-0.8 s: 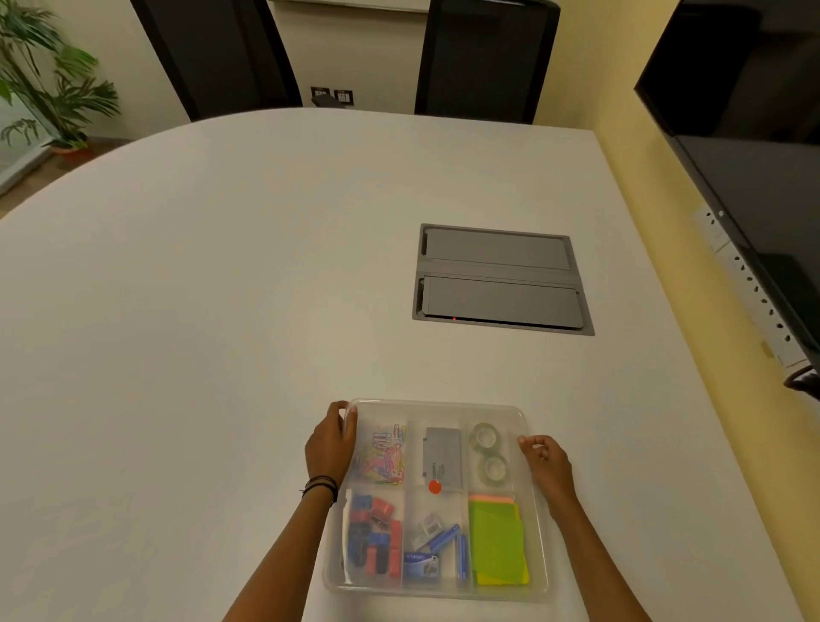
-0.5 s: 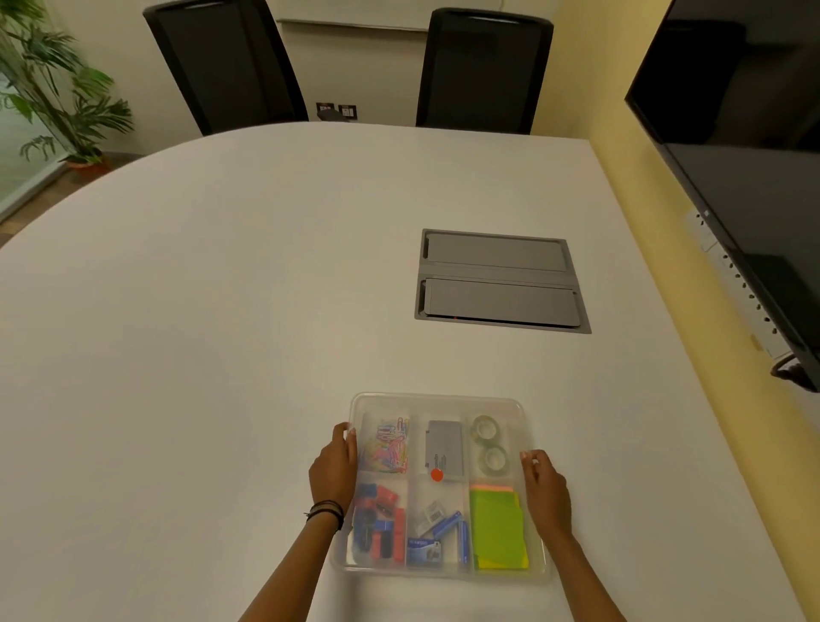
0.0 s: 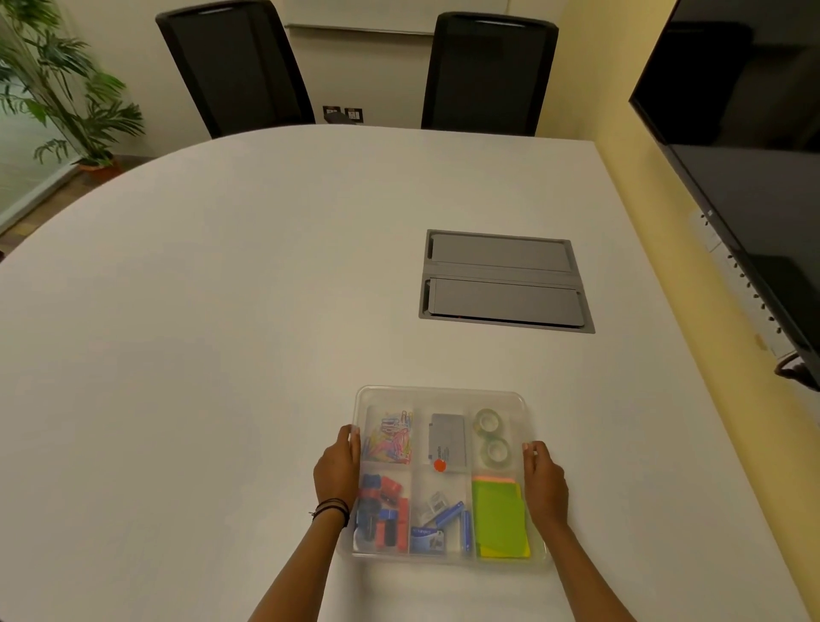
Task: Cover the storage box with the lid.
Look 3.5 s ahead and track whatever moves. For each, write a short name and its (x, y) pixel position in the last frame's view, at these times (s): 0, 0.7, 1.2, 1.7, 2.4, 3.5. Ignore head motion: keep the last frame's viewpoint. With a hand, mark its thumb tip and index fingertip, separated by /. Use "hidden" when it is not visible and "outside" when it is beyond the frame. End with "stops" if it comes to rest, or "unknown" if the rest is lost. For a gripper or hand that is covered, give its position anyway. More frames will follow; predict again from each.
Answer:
clear plastic lid: (445, 471) (444, 455) (442, 470) (438, 479) (438, 485) (445, 496)
left hand: (353, 431)/(353, 430) (357, 423)/(354, 417) (362, 481)/(350, 469) (347, 487)/(343, 477) (408, 546)/(414, 491) (416, 466)/(415, 418)
right hand: (528, 449)/(528, 458) (529, 452)/(529, 449) (536, 503)/(537, 498) (534, 513)/(537, 501) (537, 519)/(539, 517) (526, 444)/(542, 413)

